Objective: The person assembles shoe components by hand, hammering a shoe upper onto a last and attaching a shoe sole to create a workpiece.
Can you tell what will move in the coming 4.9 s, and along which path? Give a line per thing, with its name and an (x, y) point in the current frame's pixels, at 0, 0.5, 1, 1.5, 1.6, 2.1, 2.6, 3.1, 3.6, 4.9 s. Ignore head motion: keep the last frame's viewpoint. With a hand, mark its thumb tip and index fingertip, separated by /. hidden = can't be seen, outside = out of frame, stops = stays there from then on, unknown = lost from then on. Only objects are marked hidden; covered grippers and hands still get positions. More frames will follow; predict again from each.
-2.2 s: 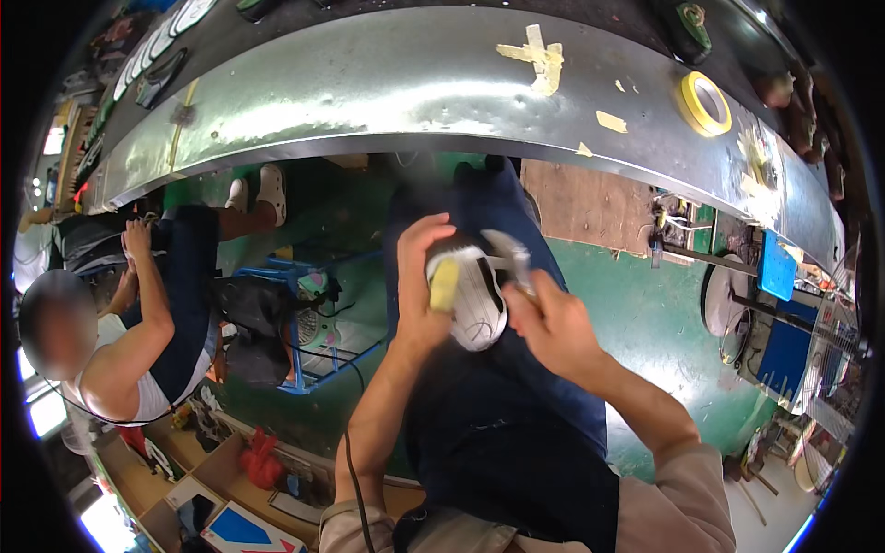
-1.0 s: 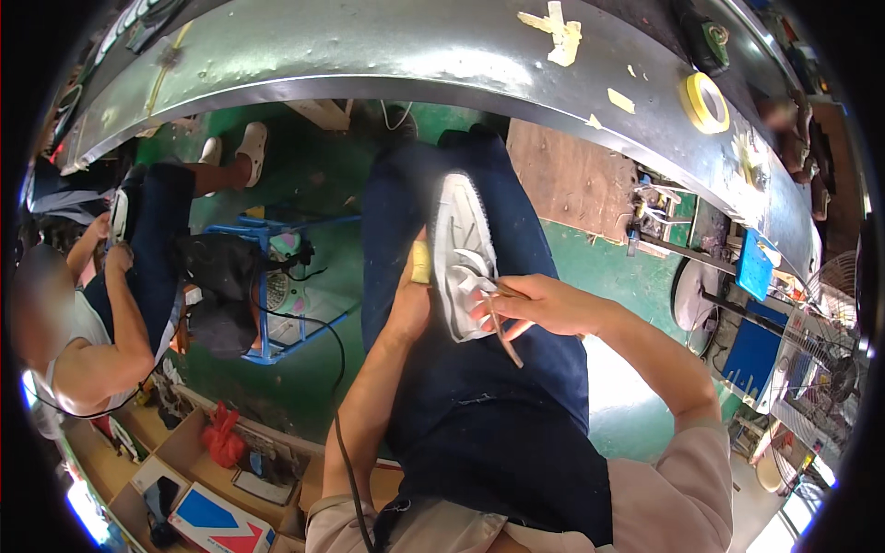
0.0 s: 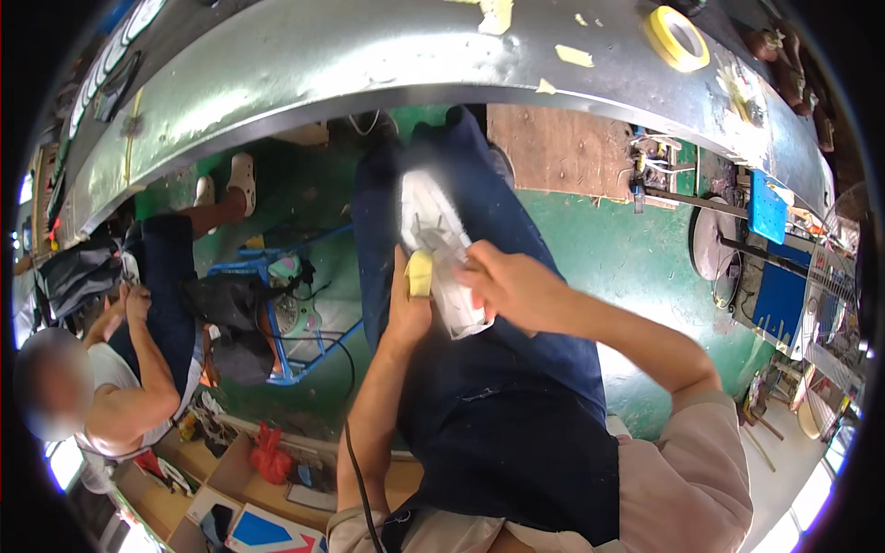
metal lasting pliers with hammer head: (456, 263) (489, 301) (471, 279) (448, 253) (449, 259) (482, 198) (547, 205) (465, 261) (467, 288) (431, 222)
black shoe on green last: (442, 252) (442, 255) (446, 248) (442, 254) (442, 251) (437, 256) (463, 243) (439, 244) (437, 234) (458, 275)
left hand: (423, 263)/(408, 235) (432, 280)/(404, 240) (476, 294)/(390, 235) (401, 239)/(412, 217) (413, 238)/(419, 215) (445, 234)/(418, 202) (468, 296)/(421, 246) (471, 293)/(406, 243) (428, 269)/(448, 255) (451, 264)/(399, 209)
right hand: (462, 273)/(475, 276) (496, 313)/(516, 299) (487, 299)/(504, 279) (449, 270)/(472, 273) (456, 272)/(464, 282) (480, 221)/(495, 219) (535, 207)/(527, 207) (489, 273)/(491, 256) (459, 301)/(473, 291) (446, 245)/(462, 227)

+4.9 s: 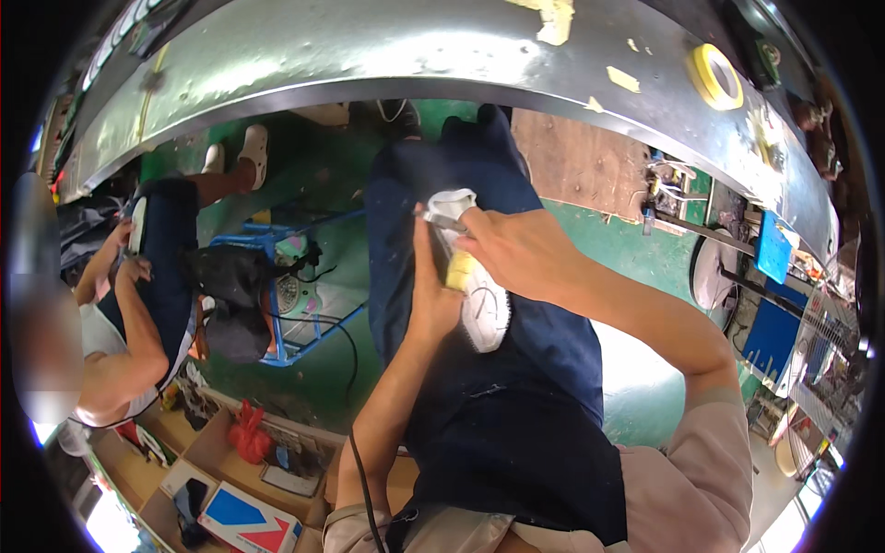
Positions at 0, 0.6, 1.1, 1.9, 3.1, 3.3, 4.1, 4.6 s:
metal lasting pliers with hammer head: (451, 223) (536, 255) (636, 159) (671, 87) stops
black shoe on green last: (473, 279) (468, 291) (440, 275) (575, 87) outside hidden hidden hidden
black shoe on green last: hidden hidden hidden outside outside outside (265, 11) (263, 42)
left hand: (465, 266)/(420, 206) (482, 328)/(427, 277) (388, 295)/(446, 265) (513, 214)/(471, 127) (368, 38)/outside (352, 35)/(332, 6) (297, 30)/(240, 38) (275, 66)/(207, 78)
right hand: (465, 248)/(483, 232) (490, 356)/(516, 268) (612, 197)/(620, 179) (585, 205)/(585, 136) outside unknown

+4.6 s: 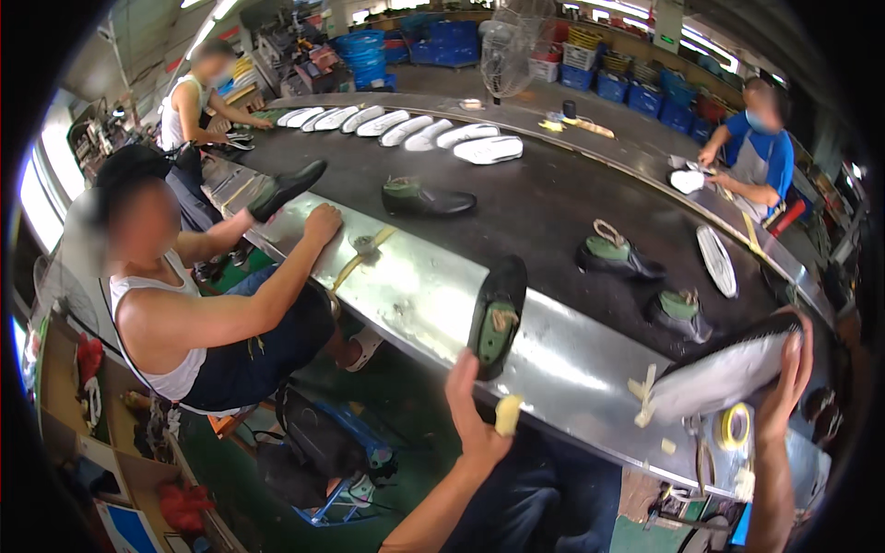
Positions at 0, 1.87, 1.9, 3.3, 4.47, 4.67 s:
metal lasting pliers with hammer head: (700, 449) (700, 449) (700, 449) (562, 542) (586, 539) (600, 531)
black shoe on green last: (722, 371) (532, 521) (531, 519) (549, 540) (567, 533) (555, 532)
left hand: (515, 389)/(470, 359) (508, 501)/(534, 504) (508, 500)/(533, 502) (552, 517)/(556, 490) outside (522, 530)/(529, 520)
right hand: (793, 339)/(788, 314) (699, 454)/(713, 436) (700, 452)/(715, 434) (569, 545)/(549, 542) (595, 550)/(573, 549) (584, 550)/(578, 538)

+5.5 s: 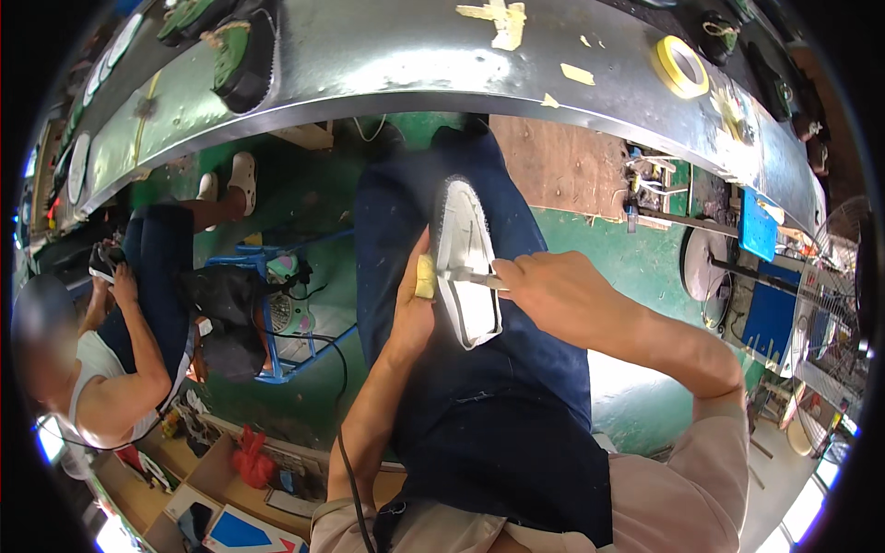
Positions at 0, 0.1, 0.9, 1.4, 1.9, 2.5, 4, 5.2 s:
metal lasting pliers with hammer head: (481, 279) (471, 289) (492, 321) (470, 288) (468, 266) (492, 218) (457, 258) (462, 270)
black shoe on green last: (465, 263) (463, 268) (456, 265) (459, 264) (455, 265) (450, 270) (439, 242) (457, 271)
left hand: (427, 259)/(429, 228) (426, 265)/(424, 233) (439, 283)/(420, 245) (472, 300)/(406, 239) (417, 250)/(424, 229) (451, 243)/(433, 212) (459, 310)/(412, 253) (430, 272)/(415, 230)
right hand: (500, 297)/(512, 286) (495, 303)/(509, 289) (502, 334)/(524, 340) (488, 305)/(497, 292) (474, 280)/(481, 285) (496, 249)/(503, 240) (494, 271)/(499, 257) (476, 292)/(494, 281)

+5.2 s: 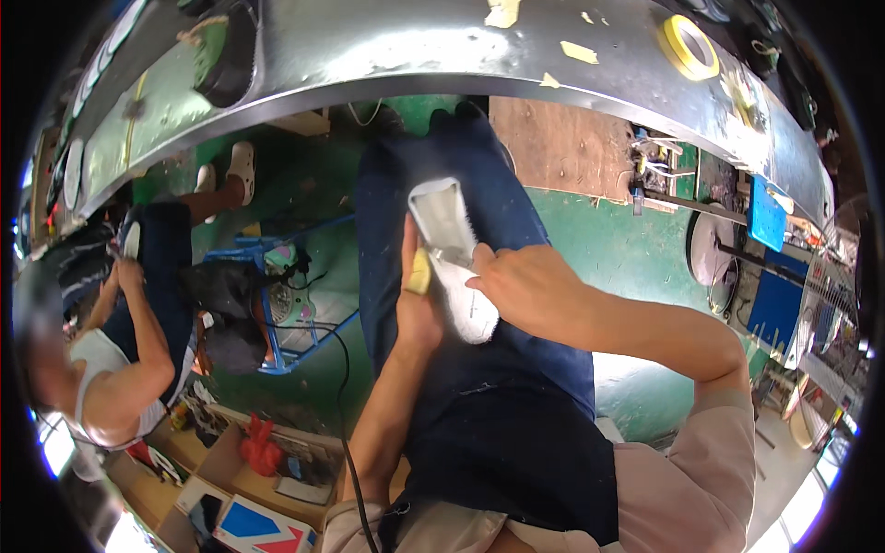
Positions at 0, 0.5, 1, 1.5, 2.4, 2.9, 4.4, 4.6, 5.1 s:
metal lasting pliers with hammer head: (459, 259) (438, 232) (493, 191) (511, 279) (534, 92) outside (588, 72) (514, 168) (467, 150)
black shoe on green last: (454, 260) (453, 253) (431, 253) (458, 302) outside outside hidden hidden hidden
black shoe on green last: (225, 55) (225, 55) (225, 55) (225, 55) (225, 55) (272, 59) (407, 207) (446, 238) (454, 247)
left hand: (426, 260)/(411, 217) (435, 259)/(401, 193) (466, 258)/(373, 199) (406, 269)/(465, 260) (269, 120)/(219, 112) (356, 123)/(256, 112) (345, 219)/(387, 194) (390, 185)/(387, 152) (415, 219)/(417, 165)
right hand: (474, 280)/(493, 268) (456, 254)/(473, 239) (482, 245)/(496, 223) (502, 318)/(512, 287) outside (371, 63)/outside (584, 74)/(579, 84) (515, 184)/(514, 186) (465, 198)/(476, 170)

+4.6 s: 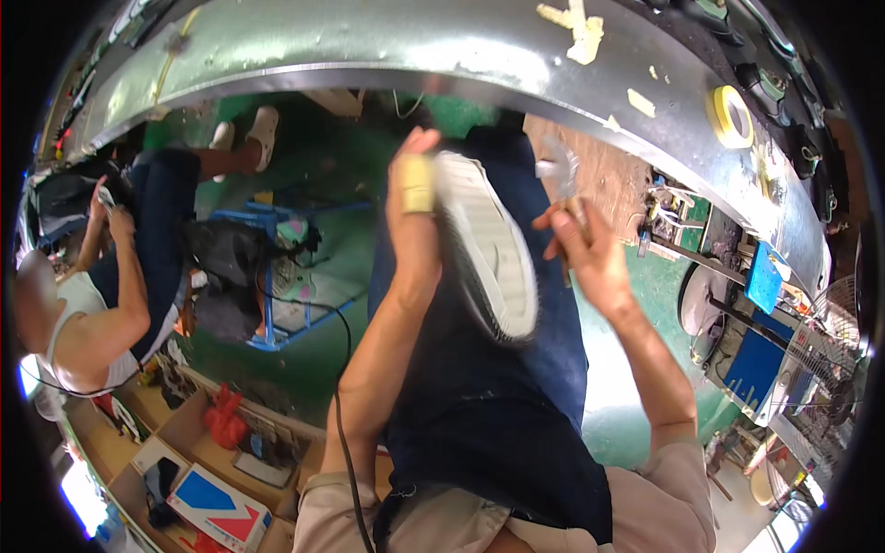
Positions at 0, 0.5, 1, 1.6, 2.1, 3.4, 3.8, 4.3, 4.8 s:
metal lasting pliers with hammer head: (564, 196) (519, 169) (496, 166) (454, 159) (530, 216) (527, 230) (531, 245) (528, 261) (536, 221)
black shoe on green last: (481, 249) (478, 262) (469, 262) (471, 262) (473, 262) (464, 268) (463, 268) (468, 274) (472, 271)
left hand: (434, 185)/(434, 152) (448, 224)/(462, 171) (449, 261)/(439, 184) (426, 271)/(433, 194) (466, 235)/(452, 179) (429, 234)/(445, 180) (450, 161)/(483, 182) (442, 176)/(476, 186) (470, 223)/(474, 185)
right hand: (554, 209)/(549, 211) (499, 213)/(514, 188) (486, 188)/(495, 169) (461, 190)/(468, 163) (523, 235)/(514, 257) (514, 256)/(516, 267) (519, 280)/(523, 282) (503, 284)/(507, 289) (514, 261)/(523, 253)

